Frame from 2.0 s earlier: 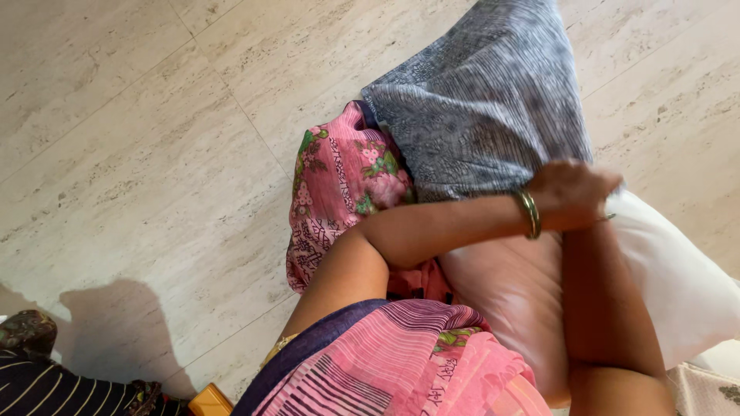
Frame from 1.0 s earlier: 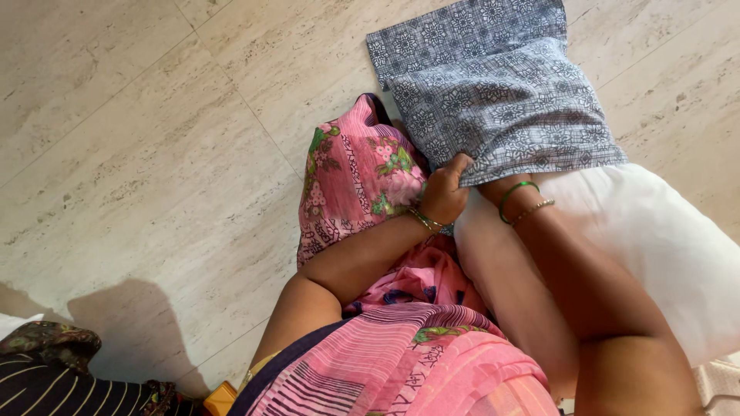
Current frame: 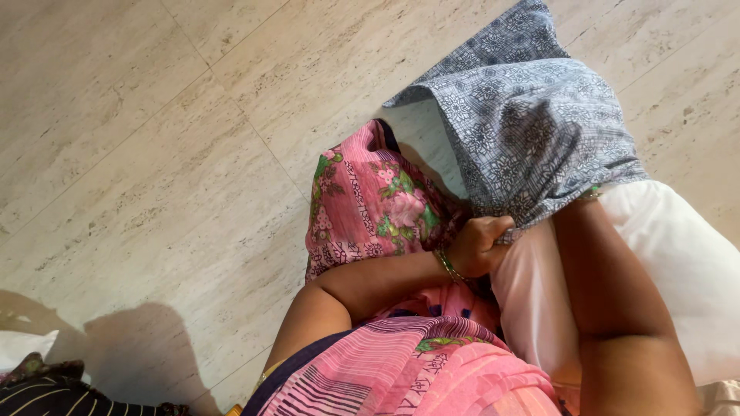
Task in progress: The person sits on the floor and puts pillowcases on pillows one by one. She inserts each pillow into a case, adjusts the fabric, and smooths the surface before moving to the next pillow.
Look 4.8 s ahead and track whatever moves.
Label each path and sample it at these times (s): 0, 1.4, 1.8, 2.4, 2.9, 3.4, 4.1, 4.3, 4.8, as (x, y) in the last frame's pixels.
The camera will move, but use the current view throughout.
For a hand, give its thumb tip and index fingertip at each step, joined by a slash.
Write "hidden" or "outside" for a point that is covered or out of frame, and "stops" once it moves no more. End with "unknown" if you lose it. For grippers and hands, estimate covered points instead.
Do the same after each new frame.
blue-grey patterned pillowcase: (532, 125) (538, 113) (473, 100) (485, 123) (496, 117) (510, 108) (533, 109) (556, 104) (554, 104)
white pillow: (578, 231) (562, 223) (521, 204) (527, 206) (526, 199) (537, 190) (556, 171) (564, 163) (559, 153)
left hand: (512, 241)/(511, 227) (484, 212)/(468, 196) (503, 159)/(505, 117) (570, 237)/(591, 232) (494, 200)/(510, 181) (456, 180)/(460, 168) (484, 210)/(485, 192) (469, 204)/(468, 191) (456, 193)/(456, 184)
right hand: (523, 114)/(528, 95) (598, 140)/(604, 127) (520, 158)/(517, 144) (494, 155)/(497, 135) (528, 171)/(537, 144) (458, 227)/(474, 184) (482, 141)/(490, 115) (500, 133)/(503, 112) (533, 201)/(543, 183)

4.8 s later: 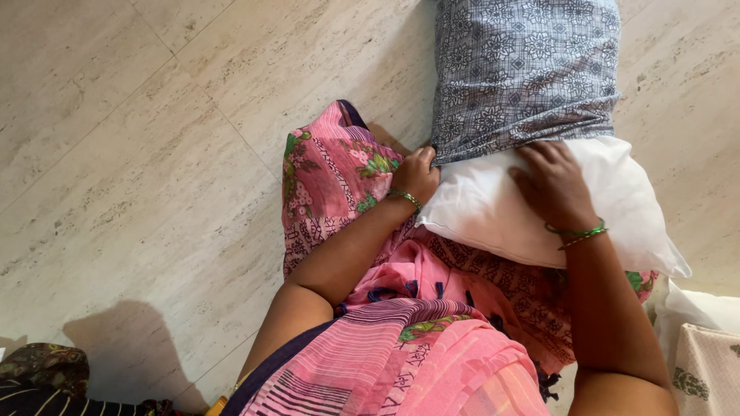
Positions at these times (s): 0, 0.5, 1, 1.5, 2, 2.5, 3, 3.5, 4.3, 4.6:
blue-grey patterned pillowcase: (526, 64) (529, 64) (516, 57) (515, 64) (518, 70) (512, 46) (534, 42) (544, 75) (627, 59) (543, 62)
white pillow: (532, 116) (532, 107) (520, 101) (518, 111) (515, 115) (516, 101) (509, 103) (512, 118) (608, 127) (501, 88)
left hand: (432, 166)/(433, 156) (436, 179)/(433, 166) outside/(461, 380) outside outside (539, 141)/(548, 100) (575, 108)/(580, 103) (569, 196)/(560, 197) (463, 185)/(475, 169) (415, 98)/(418, 79)
right hand: (509, 168)/(518, 148) (579, 152)/(619, 155) (560, 139)/(593, 134) (514, 104)/(546, 88) (604, 113)/(621, 129) (583, 152)/(602, 149) (505, 158)/(547, 139) (527, 174)/(534, 171) (726, 109)/outside (432, 108)/(460, 65)

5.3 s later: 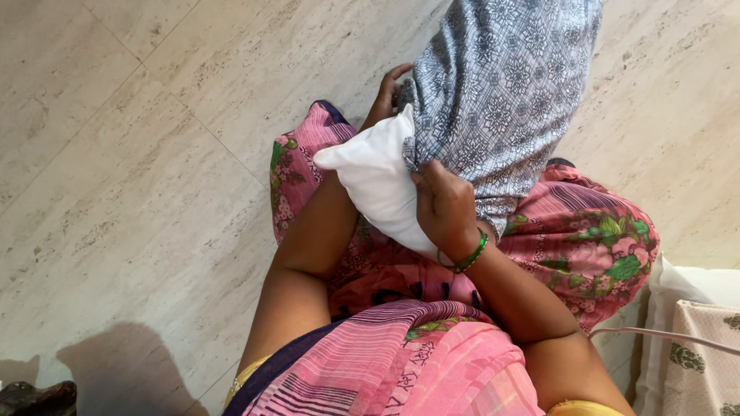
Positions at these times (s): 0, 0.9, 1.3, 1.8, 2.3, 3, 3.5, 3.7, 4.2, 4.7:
blue-grey patterned pillowcase: (499, 98) (490, 99) (510, 72) (508, 91) (475, 114) (471, 135) (480, 85) (488, 72) (487, 104) (489, 107)
white pillow: (474, 118) (463, 123) (488, 105) (486, 127) (466, 139) (465, 150) (473, 110) (481, 100) (474, 126) (480, 132)
left hand: (422, 111)/(418, 79) (419, 115)/(417, 90) (416, 112)/(416, 89) (402, 127)/(410, 99) (358, 155)/(360, 133) (407, 243)/(393, 223) (430, 182)/(417, 155) (441, 176)/(471, 145) (462, 220)/(461, 203) (385, 158)/(396, 145)
right hand: (422, 174)/(428, 171) (476, 220)/(483, 201) (612, 163)/(610, 152) (526, 205)/(517, 186) (499, 240)/(494, 226) (486, 263)/(496, 248) (568, 180)/(576, 164) (579, 156)/(583, 135) (491, 218)/(494, 205) (530, 222)/(532, 207)

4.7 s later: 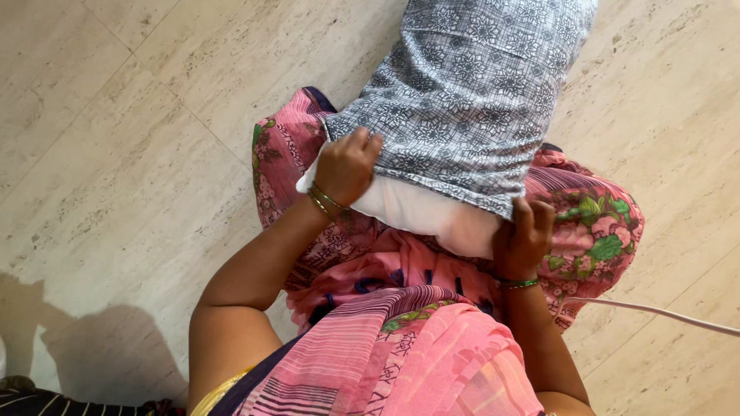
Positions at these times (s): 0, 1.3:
blue-grey patterned pillowcase: (472, 95) (453, 108)
left hand: (367, 149)/(377, 136) (324, 160)/(323, 156)
right hand: (516, 214)/(517, 198) (397, 225)/(415, 168)

